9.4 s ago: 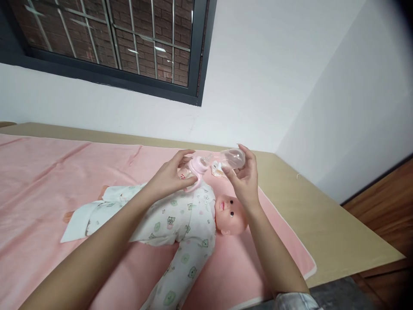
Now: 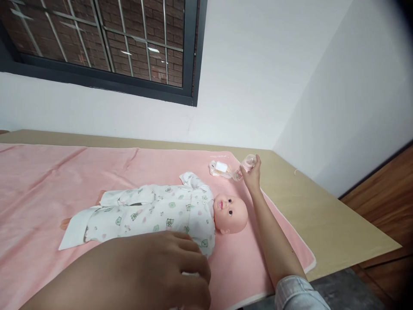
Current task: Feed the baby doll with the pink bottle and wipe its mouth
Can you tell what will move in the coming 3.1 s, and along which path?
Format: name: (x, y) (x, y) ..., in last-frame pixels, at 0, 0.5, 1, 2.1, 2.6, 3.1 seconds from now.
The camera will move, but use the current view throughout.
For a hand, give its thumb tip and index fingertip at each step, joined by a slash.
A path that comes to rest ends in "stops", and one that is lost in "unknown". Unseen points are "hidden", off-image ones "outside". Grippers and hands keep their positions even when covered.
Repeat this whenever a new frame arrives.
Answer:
pink baby bottle: (241, 171) (214, 175) (201, 184) (154, 170) (150, 173) (152, 172)
clear bottle cap: (250, 162) (228, 157) (217, 166) (243, 180) stops
left hand: outside (204, 192)/(205, 163) (207, 190)/(206, 163) (156, 175)/(152, 161) (151, 179)/(145, 167) (166, 165)/(158, 158)
right hand: (241, 166)/(257, 155) (216, 171)/(235, 144) (208, 180)/(225, 151) (239, 177)/(245, 174) (242, 175)/(246, 174) (242, 174)/(245, 173)

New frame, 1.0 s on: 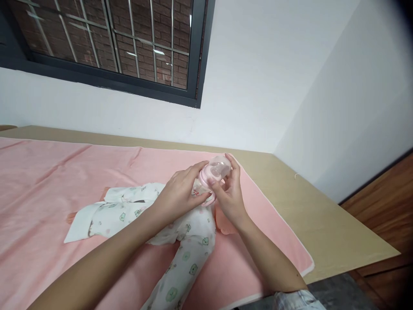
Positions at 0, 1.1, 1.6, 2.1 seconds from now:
pink baby bottle: (205, 183) (158, 169) stops
clear bottle cap: (220, 167) (243, 182) stops
left hand: (209, 190)/(209, 164) (159, 175)/(156, 161) (154, 178)/(148, 166) (170, 164)/(162, 158)
right hand: (211, 180)/(228, 153) (240, 180)/(246, 177) (243, 177)/(247, 177) (243, 176)/(246, 176)

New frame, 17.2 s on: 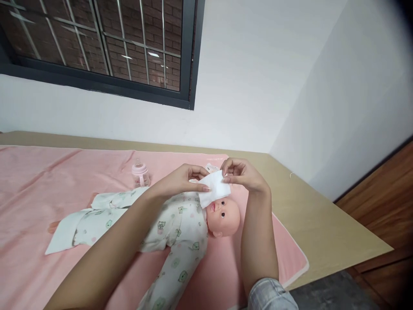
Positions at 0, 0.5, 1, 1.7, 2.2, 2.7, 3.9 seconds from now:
white wipe: (214, 187) (205, 183) (201, 190) (207, 212) (206, 209) (207, 207) hidden
left hand: (211, 190)/(214, 183) (199, 188)/(201, 187) (203, 187)/(200, 190) (208, 209)/(200, 209) (205, 207)/(198, 205) (204, 206)/(199, 205) unknown
right hand: (223, 184)/(226, 176) (209, 178)/(208, 176) (225, 167)/(219, 168) (222, 180)/(215, 178) stops

